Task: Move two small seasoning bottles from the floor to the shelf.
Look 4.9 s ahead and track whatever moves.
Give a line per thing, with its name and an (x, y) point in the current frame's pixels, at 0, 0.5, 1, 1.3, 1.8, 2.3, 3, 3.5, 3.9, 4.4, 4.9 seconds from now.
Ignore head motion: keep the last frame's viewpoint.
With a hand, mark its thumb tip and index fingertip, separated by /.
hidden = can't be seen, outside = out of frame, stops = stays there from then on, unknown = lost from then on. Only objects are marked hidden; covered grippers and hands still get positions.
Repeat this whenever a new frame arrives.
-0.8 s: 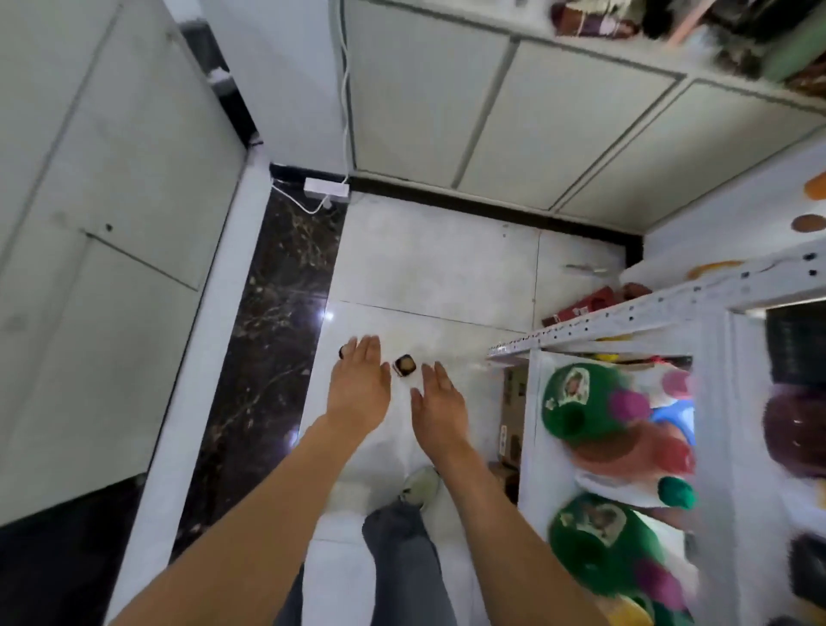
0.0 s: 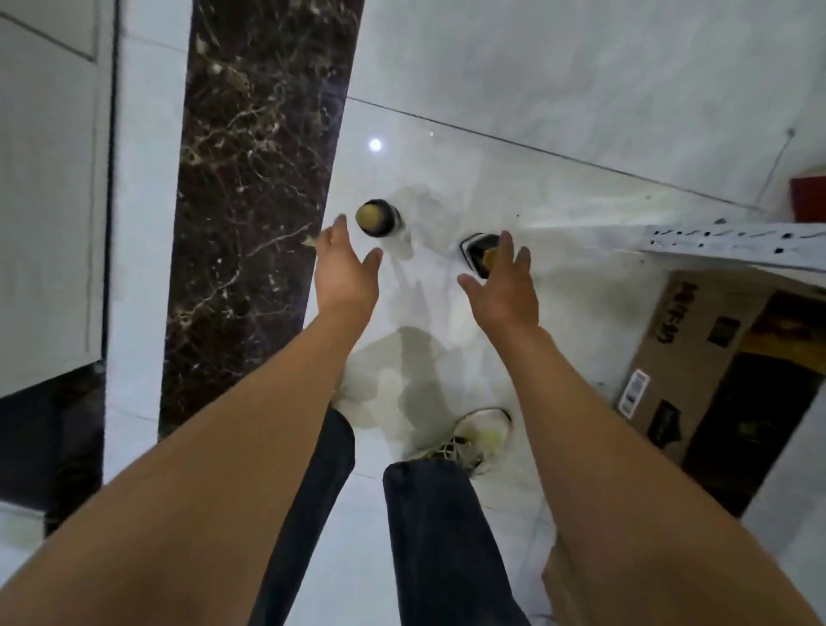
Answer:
round dark bottle with green label: (378, 218) (404, 215) (432, 319) (434, 370) hidden hidden hidden hidden hidden hidden hidden
square dark bottle with white label: (480, 253) (472, 249) (483, 339) (575, 397) hidden hidden hidden hidden hidden hidden hidden
left hand: (376, 246)/(336, 214) (390, 219)/(397, 203) (422, 329)/(406, 292) (431, 388)/(396, 343) unknown
right hand: (464, 275)/(503, 235) (486, 262)/(481, 249) (484, 352)/(496, 326) (576, 418)/(642, 372) unknown

